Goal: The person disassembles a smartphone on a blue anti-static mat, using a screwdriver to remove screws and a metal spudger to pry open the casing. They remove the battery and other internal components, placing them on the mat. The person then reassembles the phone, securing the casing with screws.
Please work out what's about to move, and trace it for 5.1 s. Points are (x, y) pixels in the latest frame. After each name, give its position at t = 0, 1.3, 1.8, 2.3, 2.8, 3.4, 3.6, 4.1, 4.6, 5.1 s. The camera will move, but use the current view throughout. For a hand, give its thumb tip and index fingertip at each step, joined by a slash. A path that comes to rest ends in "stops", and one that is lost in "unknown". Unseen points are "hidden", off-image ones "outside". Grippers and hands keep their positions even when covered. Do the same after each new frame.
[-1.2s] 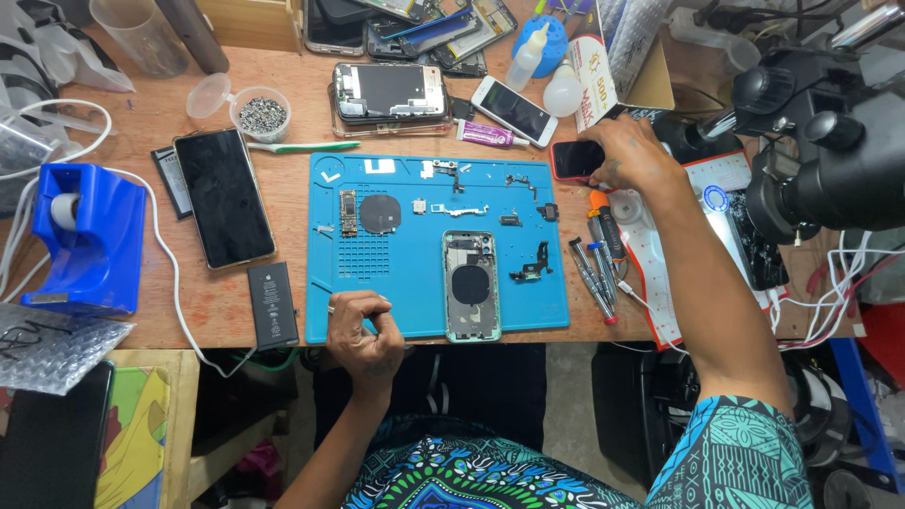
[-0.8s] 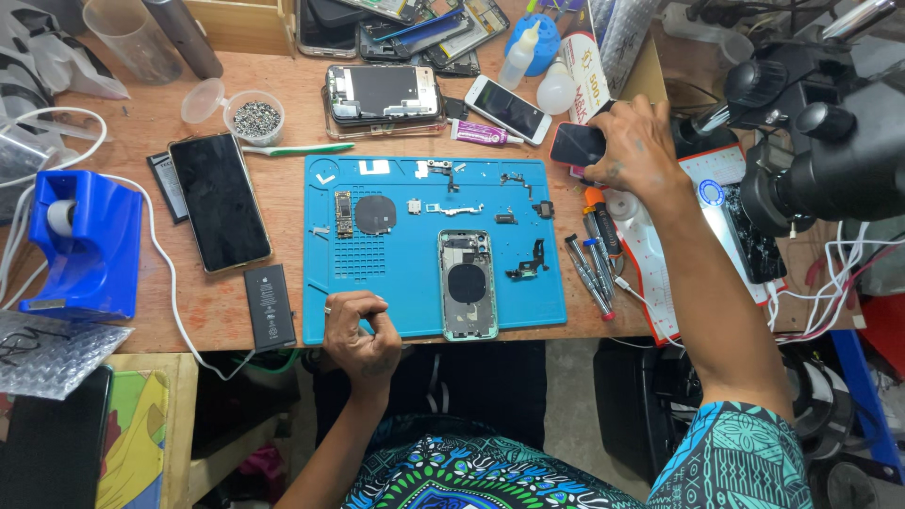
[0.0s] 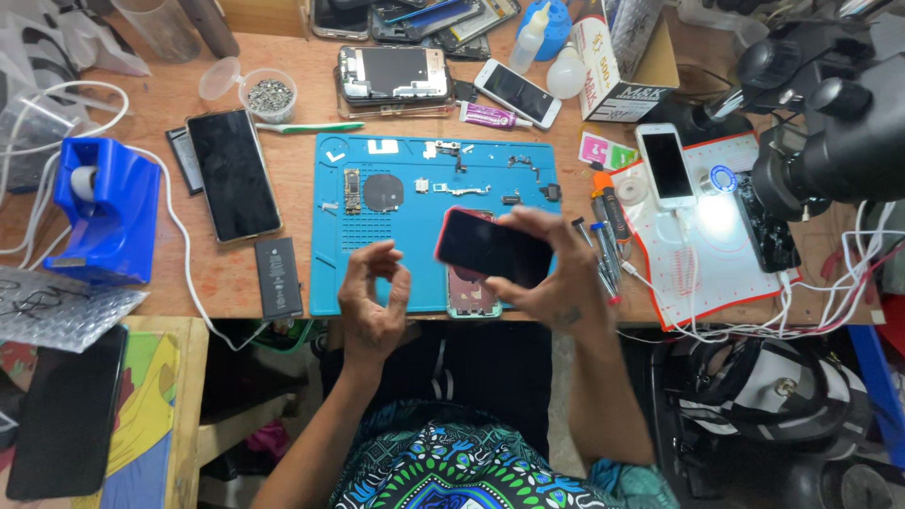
red-edged smartphone: (493, 247) (385, 279) (388, 279) (387, 278) (388, 280) (378, 284) stops
black phone battery: (279, 277) (279, 277) (279, 277) (279, 277) (281, 276) (281, 278) (281, 278) (254, 266) (292, 182) (290, 164)
left hand: (409, 274)/(393, 246) (365, 309)/(349, 250) (365, 310)/(346, 249) (366, 308)/(345, 250) (314, 322)/(293, 282) (300, 323)/(286, 292) (293, 320)/(286, 290) (243, 288)/(237, 275) (301, 189)/(300, 174) (304, 198)/(302, 153)
right hand: (487, 281)/(519, 211) (395, 316)/(392, 251) (409, 311)/(402, 252) (408, 309)/(401, 250) (408, 307)/(399, 255) (397, 313)/(393, 261) stops

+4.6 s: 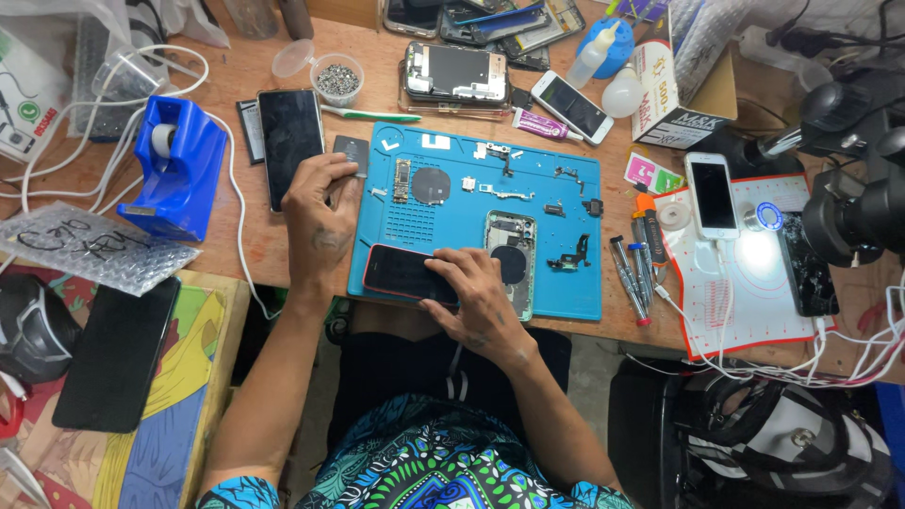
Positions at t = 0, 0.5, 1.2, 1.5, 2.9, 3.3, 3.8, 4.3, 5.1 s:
large black smartphone with gold edge: (293, 148) (293, 148) (290, 146) (283, 144) (267, 123) stops
left hand: (356, 174)/(357, 160) (355, 183)/(361, 141) (333, 183)/(303, 124) (327, 175)/(263, 126) (417, 294)/(396, 232) (405, 304)/(397, 239) (401, 300)/(393, 239) (403, 296)/(390, 233) (392, 301)/(378, 241)
right hand: (424, 307)/(429, 263) (425, 306)/(429, 262) (425, 305)/(429, 262) (425, 305)/(429, 262) (423, 305)/(426, 262) (419, 306)/(422, 263) (416, 306)/(419, 265) (414, 299)/(418, 261) (668, 287)/(687, 283)

